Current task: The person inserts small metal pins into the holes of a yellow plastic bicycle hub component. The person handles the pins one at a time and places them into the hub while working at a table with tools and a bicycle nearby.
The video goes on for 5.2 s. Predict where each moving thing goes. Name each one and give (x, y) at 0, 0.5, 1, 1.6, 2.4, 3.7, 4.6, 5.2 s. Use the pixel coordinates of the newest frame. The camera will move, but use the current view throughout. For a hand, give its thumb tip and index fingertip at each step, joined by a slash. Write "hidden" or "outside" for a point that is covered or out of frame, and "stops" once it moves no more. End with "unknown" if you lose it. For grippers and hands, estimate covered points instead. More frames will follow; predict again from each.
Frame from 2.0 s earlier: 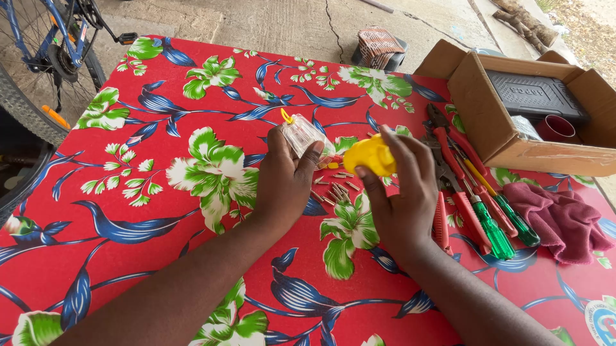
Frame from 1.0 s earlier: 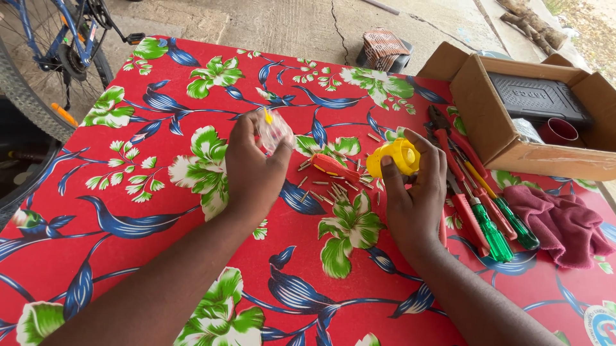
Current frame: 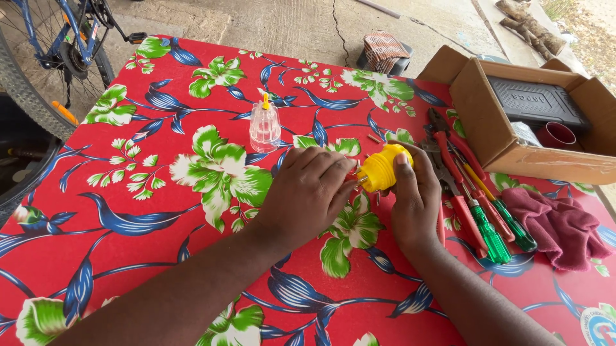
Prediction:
yellow plastic hub with holes: (384, 167) (387, 163) (373, 169) (381, 164) (372, 166) (294, 170) (286, 181) (280, 196)
red and yellow screwdriver handle: (335, 162) (335, 162) (335, 162) (335, 162) (335, 162) (335, 162) (412, 150) (401, 145)
left hand: (353, 184)/(351, 161) (349, 190)/(342, 190) (333, 180)/(330, 175) (330, 182)/(334, 177) (346, 191)/(344, 180) (298, 188)/(296, 158) (286, 202)/(282, 175) (275, 220)/(290, 176)
right hand: (405, 158)/(390, 146) (406, 156)/(395, 143) (378, 159)/(384, 148) (397, 150)/(393, 152) (380, 153)/(389, 162) (384, 171)/(385, 160) (428, 175)/(430, 169) (391, 177)/(389, 167)

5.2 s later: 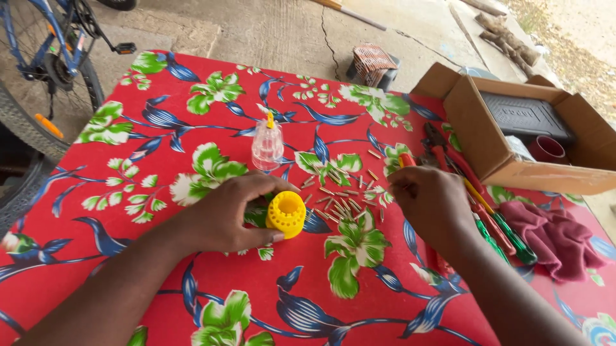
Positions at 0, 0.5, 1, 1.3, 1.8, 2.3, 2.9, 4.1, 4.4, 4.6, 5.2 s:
red and yellow screwdriver handle: (407, 161) hidden hidden hidden hidden (391, 176) stops
small metal pin: hidden hidden (372, 184) (369, 185) (347, 163) (296, 186) (290, 190) stops
small metal pin: hidden hidden hidden hidden hidden hidden hidden hidden (308, 213) (311, 206) (293, 191)
left hand: (281, 239)/(294, 194) (284, 239)/(292, 197) (285, 239)/(293, 196) (285, 240)/(292, 196) (290, 239)/(292, 196) (291, 239)/(294, 193) (291, 239)/(293, 194) (284, 246)/(281, 204) stops
right hand: (394, 189)/(392, 180) (381, 167)/(378, 158) (381, 179)/(377, 177) (371, 185)/(369, 180) (356, 180)/(351, 162) (304, 188)/(302, 179) (305, 196)/(295, 182) (315, 219)/(314, 200) (309, 226)/(314, 205) (315, 214)/(312, 205) (302, 195)/(302, 185)

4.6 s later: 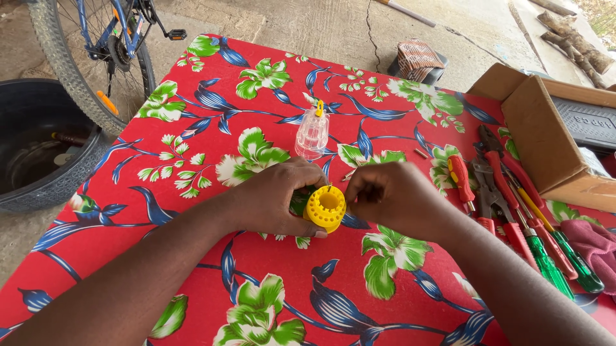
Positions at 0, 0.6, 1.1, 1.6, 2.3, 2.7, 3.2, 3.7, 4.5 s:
small metal pin: (350, 202) (336, 185) (337, 189) (334, 188) hidden hidden (335, 188) stops
small metal pin: hidden hidden hidden (358, 195) (340, 190) stops
right hand: (354, 211)/(352, 202) (345, 190)/(346, 179) (360, 165)/(360, 159) (363, 200)/(363, 192) (348, 189)/(346, 183) (351, 191)/(350, 182) (375, 189)/(370, 179) (399, 177)/(397, 172) (392, 221)/(389, 199)

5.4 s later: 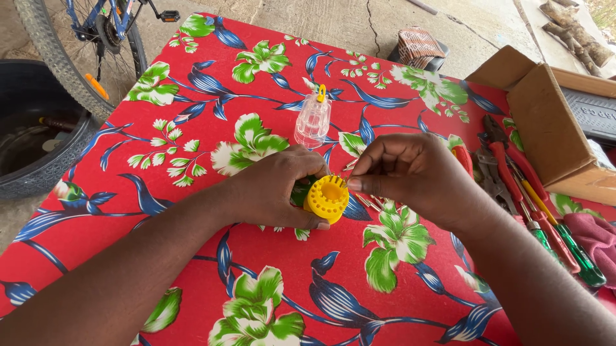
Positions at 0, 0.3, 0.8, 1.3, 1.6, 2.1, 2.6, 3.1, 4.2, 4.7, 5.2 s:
small metal pin: hidden hidden hidden (416, 189) (407, 193) (358, 193) (341, 190) stops
right hand: (358, 184)/(359, 178) (360, 190)/(359, 180) (410, 166)/(407, 158) (412, 189)/(407, 182) (406, 196)/(417, 187) (375, 200)/(369, 188) (353, 191)/(355, 181) (359, 200)/(359, 189) (410, 210)/(400, 199) (402, 203)/(404, 200) (408, 209)/(409, 204)

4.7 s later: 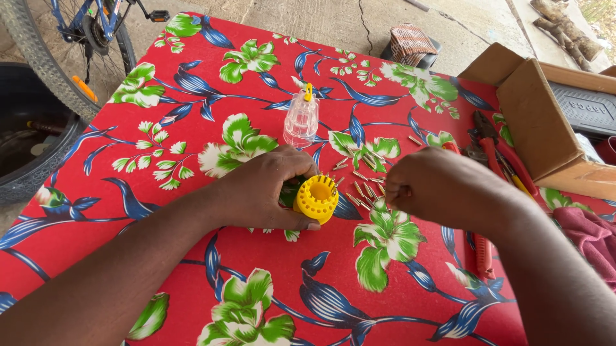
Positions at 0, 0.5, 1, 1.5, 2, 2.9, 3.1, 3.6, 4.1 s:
small metal pin: hidden hidden (377, 229) (331, 168) (313, 179) (321, 182) stops
left hand: (313, 230)/(306, 188) (314, 231)/(309, 185) (314, 232)/(310, 189) (315, 232)/(309, 188) (318, 235)/(325, 183) (318, 236)/(314, 188) stops
right hand: (392, 202)/(393, 200) (397, 208)/(398, 204) (382, 234)/(388, 225) (345, 167)/(343, 158) (326, 187)/(324, 172) (340, 180)/(329, 157) (396, 180)/(399, 171) (419, 219)/(409, 212) (416, 211)/(409, 197)

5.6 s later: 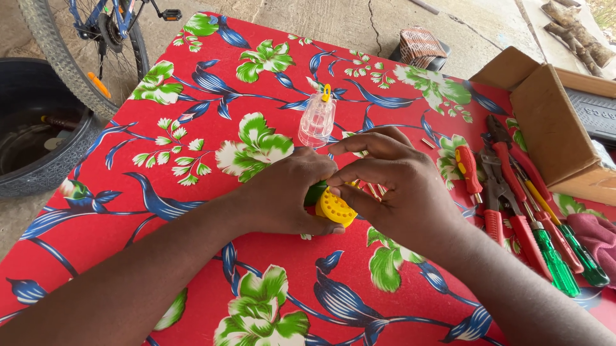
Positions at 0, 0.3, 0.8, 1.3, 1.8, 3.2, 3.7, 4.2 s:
small metal pin: hidden hidden hidden hidden hidden (372, 175) (378, 173) (356, 188)
right hand: (338, 192)/(334, 178) (395, 149)/(392, 125) (419, 164)/(418, 158) (434, 155)/(428, 148) (426, 168)/(425, 162) (378, 181)/(381, 173) (389, 183)/(385, 169) (366, 189)/(357, 180)

